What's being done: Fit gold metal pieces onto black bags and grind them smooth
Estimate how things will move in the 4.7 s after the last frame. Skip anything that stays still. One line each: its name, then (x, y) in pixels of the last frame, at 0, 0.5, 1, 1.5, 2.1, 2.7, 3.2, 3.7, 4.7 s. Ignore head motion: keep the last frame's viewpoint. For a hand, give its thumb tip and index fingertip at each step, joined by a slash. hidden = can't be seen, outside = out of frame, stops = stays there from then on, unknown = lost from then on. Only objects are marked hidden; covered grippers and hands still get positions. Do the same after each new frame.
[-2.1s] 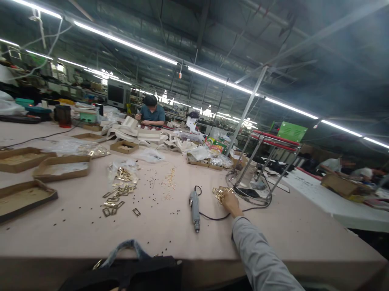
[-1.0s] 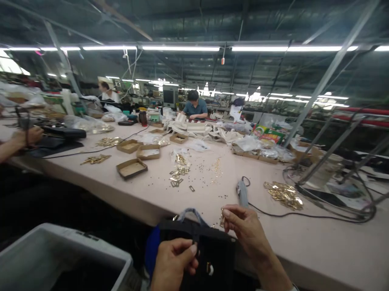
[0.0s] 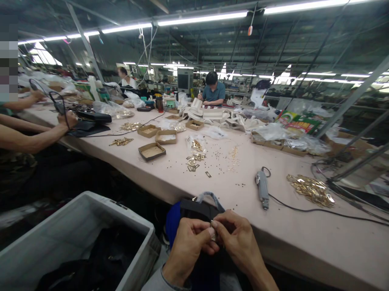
black handbag: (210, 247) (215, 232) (213, 231) (216, 252) (212, 238) (212, 236) (210, 238) (208, 241) (210, 243)
gold clasp plate: (214, 235) (216, 254) (214, 256) (210, 226) (208, 212) (208, 210) (207, 212) (205, 212) (209, 217)
left hand: (217, 230)/(220, 235) (217, 233)/(216, 246) (218, 236)/(211, 255) (210, 231)/(207, 229) (210, 208)/(210, 213) (207, 205)/(210, 212) (207, 206)/(210, 214) (206, 209)/(204, 220) unknown
right hand: (213, 221)/(214, 228) (215, 236)/(215, 241) (221, 252)/(210, 245) (217, 226)/(216, 237) (211, 210)/(217, 222) (211, 207)/(220, 219) (210, 207)/(219, 219) (208, 207)/(217, 219) (211, 209)/(213, 220)

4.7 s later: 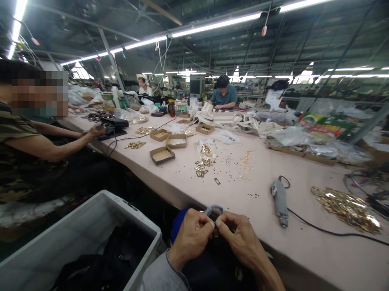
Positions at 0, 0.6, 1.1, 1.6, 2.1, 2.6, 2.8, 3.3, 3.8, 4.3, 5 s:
black handbag: (216, 261) (216, 266) (215, 260) (214, 261) (217, 260) (218, 262) (218, 263) (218, 264) (219, 259) (216, 242) (214, 240)
gold clasp plate: (216, 230) (213, 229) (213, 224) (211, 224) (213, 223) (213, 219) (211, 218) (212, 222) (211, 220) (208, 216) (206, 209)
gold rectangular backing plate: (217, 181) (217, 181) (217, 181) (217, 181) (217, 181) (217, 181) (217, 181) (217, 181) (217, 181) (215, 181) (217, 190)
right hand: (218, 221)/(220, 234) (215, 223)/(214, 231) (213, 220)/(212, 226) (213, 219)/(211, 224) (218, 232)/(214, 229) (214, 227)/(213, 223) (214, 228)/(214, 222) (213, 229)/(213, 223) (213, 211)/(215, 218) (215, 181)/(220, 186) (213, 188)/(215, 193)

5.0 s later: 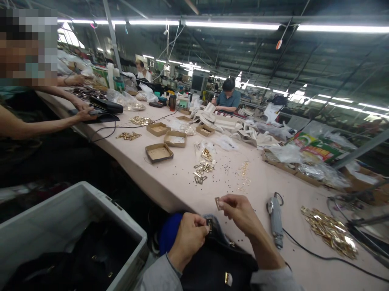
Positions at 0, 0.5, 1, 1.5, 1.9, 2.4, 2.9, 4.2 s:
black handbag: (218, 265) (218, 270) (216, 274) (217, 272) (224, 276) (232, 267) (235, 264) (235, 273)
gold clasp plate: (209, 226) (213, 228) (215, 230) (217, 230) (222, 232) (224, 229) stops
gold rectangular backing plate: (219, 203) (214, 227) (216, 230) (218, 230) (225, 232) (228, 229) stops
left hand: (214, 227)/(208, 232) (213, 230)/(211, 233) (215, 229)/(214, 234) (217, 229)/(216, 234) (225, 233)/(223, 228) (224, 226)/(226, 226) (222, 223)/(224, 224) (223, 225)/(222, 223)
right hand: (218, 203)/(218, 208) (215, 229)/(215, 231) (217, 232)/(213, 225) (217, 238)/(217, 231) (223, 235)/(219, 233) (226, 234)/(220, 234) (224, 232)/(221, 229) (224, 236)/(222, 228)

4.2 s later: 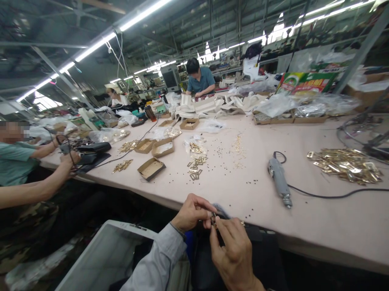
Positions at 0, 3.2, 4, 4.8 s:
gray electric screwdriver: (280, 180) (262, 157) (269, 161) (261, 191)
right hand: (217, 226)/(212, 220) (257, 150)/(264, 148) (267, 151)/(272, 149) (259, 182)/(262, 177)

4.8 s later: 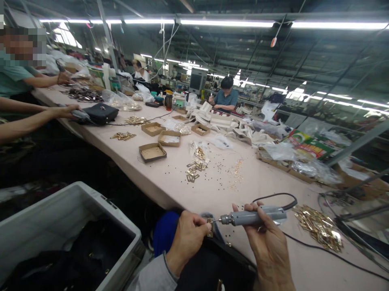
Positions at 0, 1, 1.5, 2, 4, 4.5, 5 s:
black handbag: (216, 265) (217, 268) (220, 270) (223, 258) hidden hidden (218, 243)
gray electric screwdriver: (253, 217) (261, 219) (243, 219) (252, 223) (266, 183) (268, 185) (272, 192)
left hand: (209, 226)/(211, 234) (209, 228)/(212, 236) (213, 229)/(212, 239) (221, 230)/(209, 239) unknown
right hand: (260, 208)/(263, 205) (254, 220)/(261, 204) (228, 237)/(225, 213) (225, 244)/(226, 214) (267, 178)/(272, 181) (272, 179)/(272, 181) (276, 187)/(279, 187)

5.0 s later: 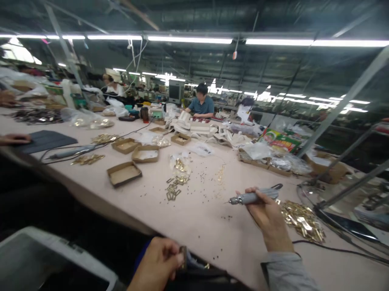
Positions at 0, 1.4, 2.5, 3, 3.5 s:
black handbag: (201, 280) outside outside outside outside
gold clasp plate: (184, 257) (181, 267) (181, 265) (181, 265) (179, 262)
gold rectangular backing plate: (184, 257) (181, 267) (181, 265) (181, 265) (179, 262)
gray electric screwdriver: (253, 197) (225, 243) (229, 248) (228, 251) (226, 248)
left hand: (187, 257)/(182, 263) (184, 268)/(179, 274) (184, 266)/(178, 274) (181, 266)/(178, 272) (180, 263)/(178, 266)
right hand: (256, 192)/(259, 190) (227, 231)/(230, 222) (229, 239)/(233, 225) (229, 242)/(234, 228) (228, 240)/(231, 229)

